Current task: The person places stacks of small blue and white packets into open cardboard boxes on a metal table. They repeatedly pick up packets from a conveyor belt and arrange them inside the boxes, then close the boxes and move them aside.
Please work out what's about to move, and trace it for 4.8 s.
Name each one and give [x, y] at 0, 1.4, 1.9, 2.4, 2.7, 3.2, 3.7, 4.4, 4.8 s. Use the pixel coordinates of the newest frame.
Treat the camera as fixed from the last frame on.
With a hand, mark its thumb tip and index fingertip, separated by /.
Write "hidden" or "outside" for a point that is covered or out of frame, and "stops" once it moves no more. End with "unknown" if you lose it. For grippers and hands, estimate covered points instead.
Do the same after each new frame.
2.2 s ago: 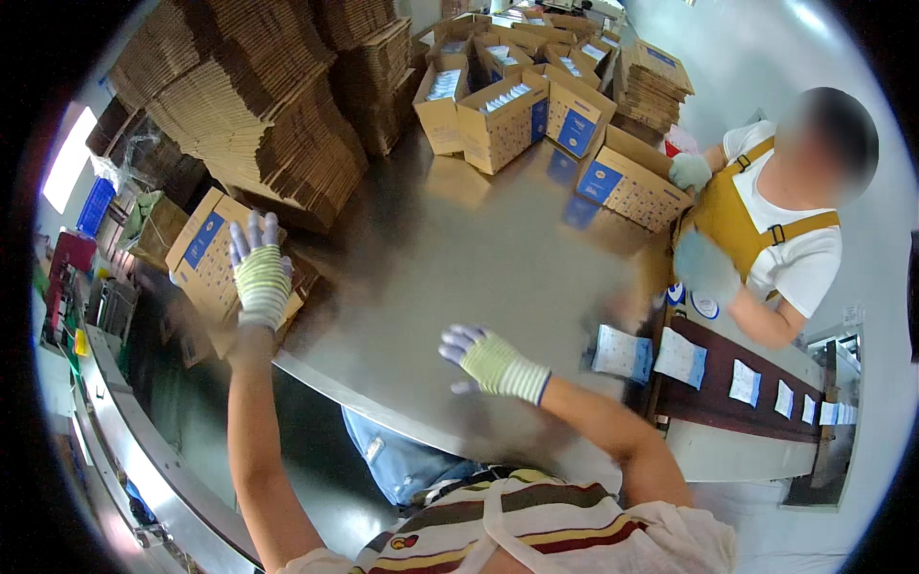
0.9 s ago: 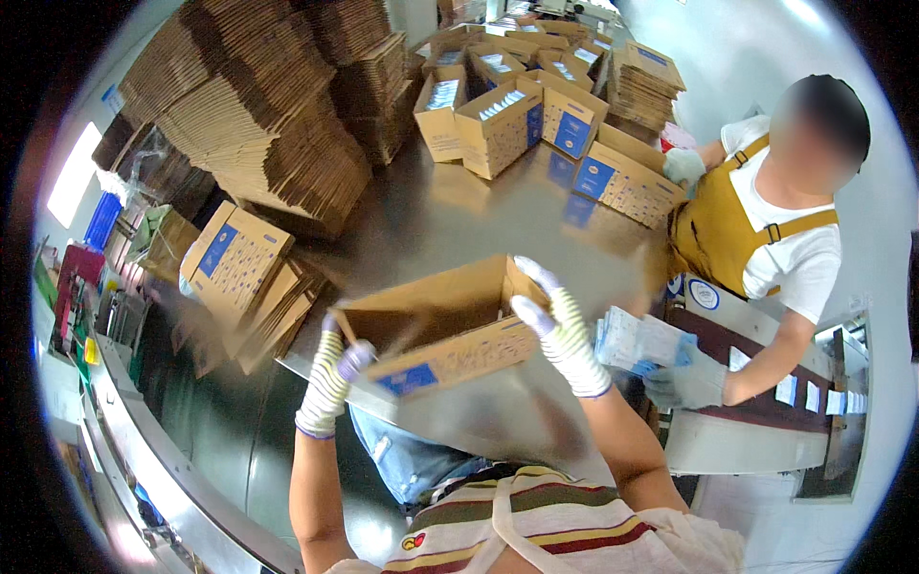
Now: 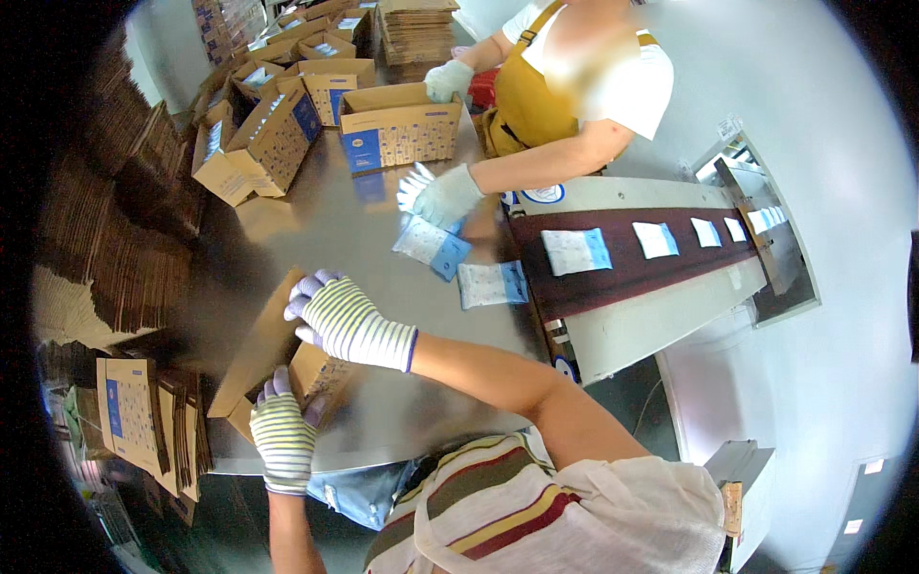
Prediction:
brown cardboard box with blue label: [284, 359] [272, 359] [262, 364] [260, 365] [260, 366] [258, 366] [260, 363] [259, 365] [253, 366]
left hand: [316, 401]/[277, 369] [317, 442]/[305, 394] [329, 424]/[301, 390] [329, 414]/[300, 385] stops
right hand: [305, 334]/[295, 310] [377, 405]/[355, 363] [401, 421]/[392, 404] [399, 415]/[393, 403] [398, 415]/[392, 404] [398, 413]/[393, 403] [401, 413]/[394, 405] [398, 411]/[394, 403] [391, 408]/[389, 400]

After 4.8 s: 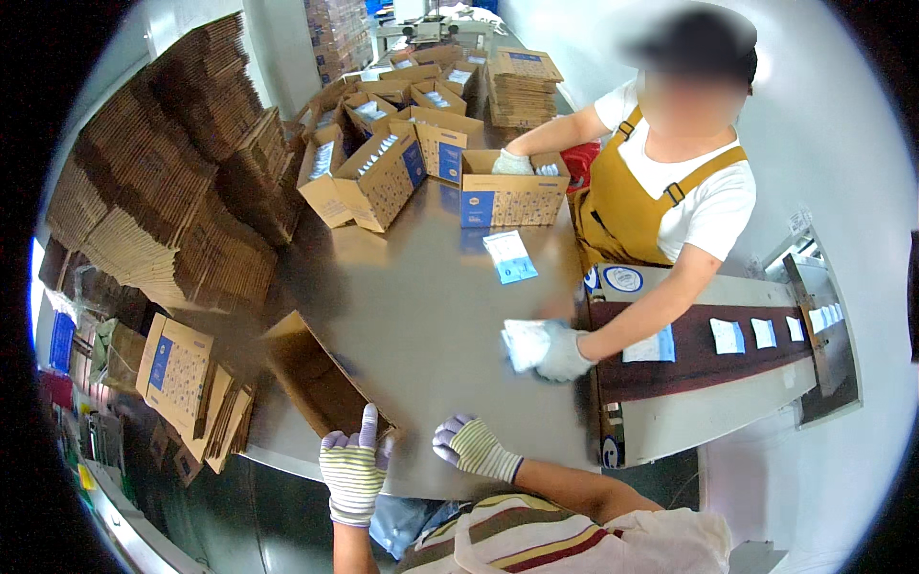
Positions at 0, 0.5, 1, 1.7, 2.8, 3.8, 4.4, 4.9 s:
brown cardboard box with blue label: [324, 380] [323, 378] [316, 375] [327, 379] [327, 380] [325, 379] [325, 360] [350, 392]
stack of blue and white packets: hidden hidden [553, 355] [553, 355] [553, 355] [465, 444] [357, 403] [364, 426]
left hand: [387, 440]/[369, 407] [387, 435]/[368, 401] [386, 429]/[366, 399] [384, 432]/[368, 400] [383, 438]/[364, 403] [389, 443]/[374, 408] [416, 445]/[406, 423] [346, 377]/[347, 364]
right hand: [440, 450]/[440, 442] [437, 450]/[437, 442] [435, 449]/[436, 441] [436, 445]/[438, 438] [583, 325]/[566, 307] [519, 427]/[511, 432] [372, 422]/[351, 404] [398, 434]/[377, 391]

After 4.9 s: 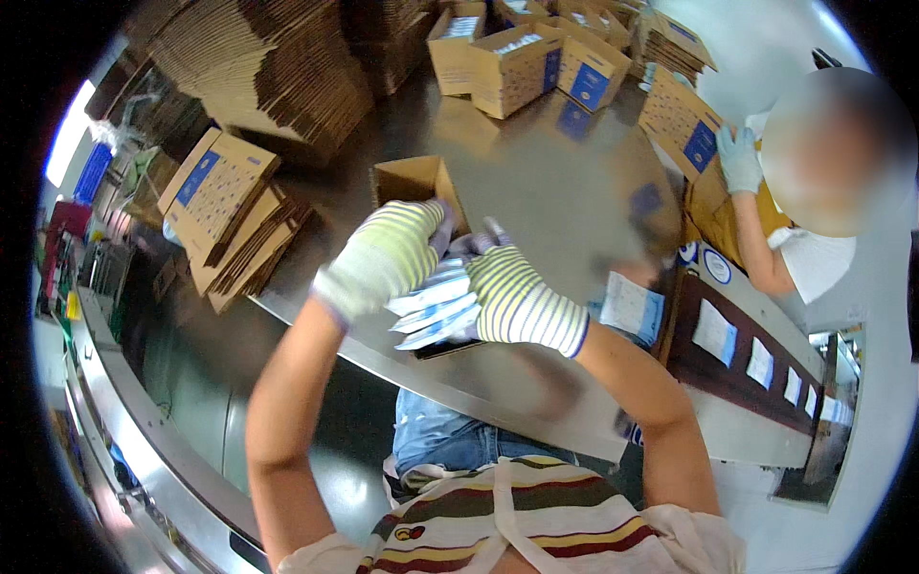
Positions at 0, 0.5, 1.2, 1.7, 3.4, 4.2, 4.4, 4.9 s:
brown cardboard box with blue label: [424, 251] [424, 251] [412, 283] [404, 291] [424, 283] [425, 276] [434, 276] [442, 274]
stack of blue and white packets: [435, 301] [425, 336] [450, 362] [457, 362] [441, 356] [449, 352] [456, 351] [463, 358]
stack of blue and white packets: [632, 309] [632, 309] [584, 329] [455, 230] [434, 329] [442, 325] [450, 325] [462, 324]
stack of blue and white packets: hidden hidden hidden hidden [634, 305] [612, 315] [566, 359] [563, 282]
left hand: [443, 235]/[446, 222] [440, 316]/[426, 315] [456, 363]/[434, 335] [459, 352]/[444, 336] [438, 321]/[431, 283] [440, 322]/[428, 286] [450, 324]/[438, 291] [459, 325]/[451, 288]
right hand: [460, 325]/[453, 269] [468, 397]/[478, 320] [593, 346]/[604, 322] [442, 287]/[426, 226] [660, 302]/[665, 281] [611, 326]/[626, 303] [562, 370]/[567, 339] [555, 307]/[553, 251]

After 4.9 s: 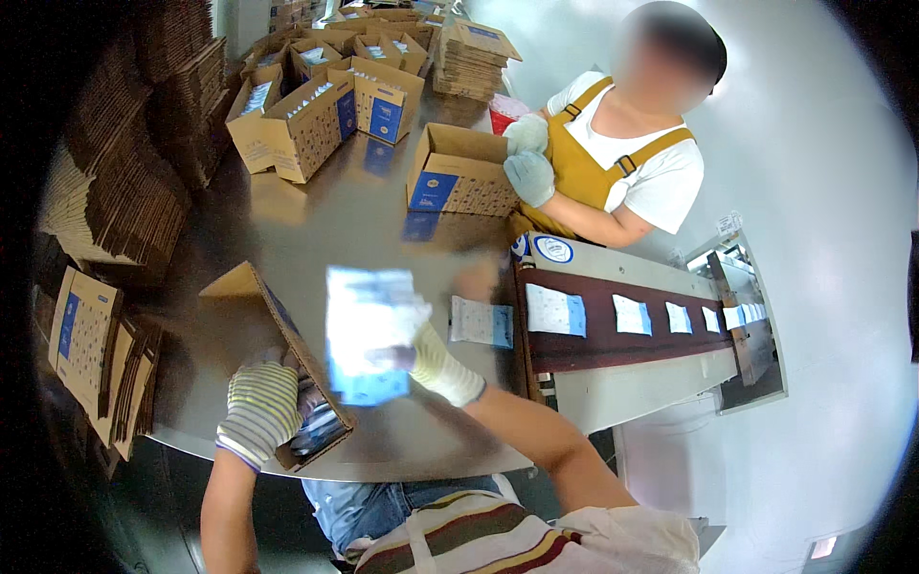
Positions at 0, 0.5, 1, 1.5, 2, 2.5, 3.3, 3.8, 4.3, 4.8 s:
brown cardboard box with blue label: [276, 362] [282, 393] [297, 379] [276, 362] [330, 185] [339, 134] stops
brown cardboard box with blue label: [85, 334] [85, 334] [85, 334] [85, 334] [85, 334] [83, 358] [223, 377] [255, 359] [267, 346] [244, 304]
stack of blue and white packets: [319, 433] [321, 440] [323, 431] [299, 435] hidden hidden hidden hidden hidden hidden
stack of blue and white packets: [309, 402] [312, 409] [316, 391] [293, 378] hidden hidden hidden hidden hidden hidden
stack of blue and white packets: [370, 333] [231, 304] [239, 302] [254, 317] hidden hidden hidden hidden hidden hidden
left hand: [306, 404]/[288, 372] [314, 406]/[294, 372] [329, 396]/[299, 371] [277, 367]/[264, 329] [162, 334]/[149, 292] [116, 361]/[108, 335] [141, 362]/[136, 353] [235, 390]/[194, 349] [252, 386]/[220, 337] [231, 395]/[219, 366]
right hand: [366, 361]/[350, 307] [245, 335]/[243, 266] [264, 324]/[252, 260] [320, 466]/[310, 427] [297, 216]/[302, 181] [333, 426]/[317, 399] [329, 375]/[304, 345] [343, 350]/[329, 312] [322, 305]/[329, 285] [311, 331]/[320, 293]

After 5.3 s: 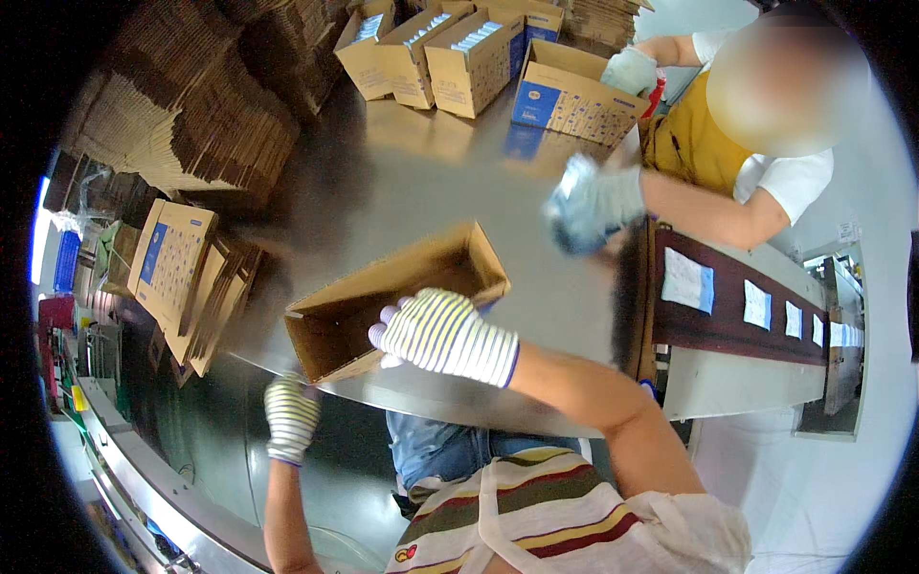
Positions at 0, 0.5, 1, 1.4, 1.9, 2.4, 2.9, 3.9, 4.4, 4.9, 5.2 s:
brown cardboard box with blue label: [395, 301] [381, 271] [366, 270] [363, 267] [365, 266] [367, 265] [366, 266] [366, 265] [367, 267] [363, 264] [357, 267]
left hand: [316, 380]/[306, 375] [361, 383]/[371, 349] [403, 376]/[385, 341] [408, 370]/[377, 340] [410, 368]/[379, 338] [409, 367]/[380, 338] [410, 368]/[382, 339] [412, 366]/[383, 337] [412, 366]/[383, 339] [411, 359]/[383, 322] [409, 358]/[383, 317]
right hand: [390, 351]/[388, 331] [375, 289]/[400, 273] [377, 269]/[370, 222] [371, 263]/[360, 227] [375, 261]/[363, 230] stops

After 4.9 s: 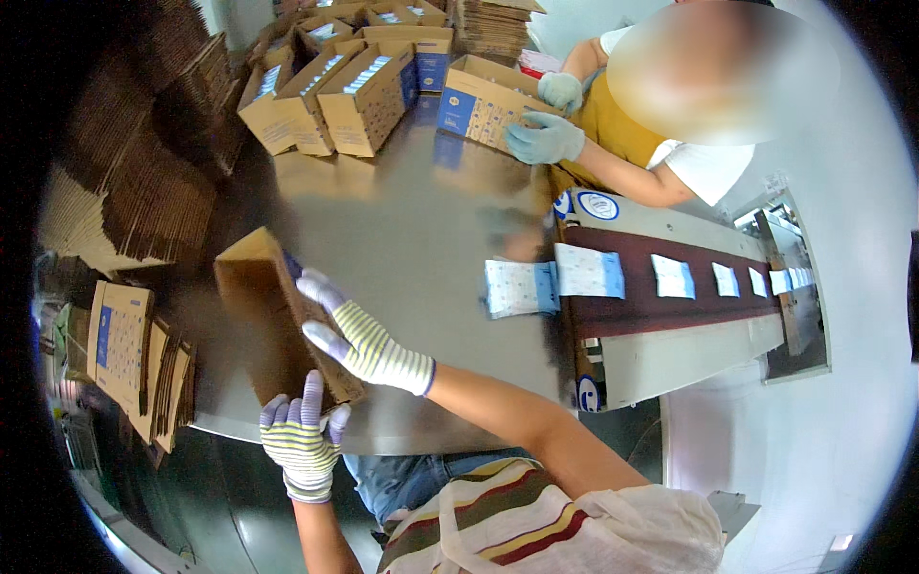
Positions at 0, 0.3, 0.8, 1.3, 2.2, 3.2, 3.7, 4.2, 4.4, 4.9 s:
brown cardboard box with blue label: [284, 323] [280, 326] [288, 313] [286, 317] [288, 336] [277, 352] [277, 353] [273, 357] [276, 352] [283, 368]
stack of blue and white packets: [521, 287] [521, 287] [521, 287] [440, 390] [257, 394] [328, 410] [327, 406] [284, 427] [289, 428] [274, 439]
stack of blue and white packets: hidden hidden hidden hidden [504, 293] [504, 293] [504, 293] [447, 367] [312, 297] [234, 342]
left hand: [344, 404]/[311, 375] [341, 404]/[310, 369] [355, 393]/[328, 358] [359, 398]/[333, 361] [260, 311]/[258, 293] [336, 398]/[308, 393] [334, 403]/[306, 391] [344, 403]/[311, 397] [345, 400]/[319, 388] [338, 411]/[316, 382]
right hand: [309, 336]/[303, 290] [442, 312]/[436, 285] [540, 264]/[529, 250] [459, 391]/[447, 366] [332, 400]/[298, 327] [466, 310]/[462, 259] [553, 251]/[537, 231] [481, 371]/[471, 316] [360, 331]/[338, 264] [282, 359]/[255, 301]

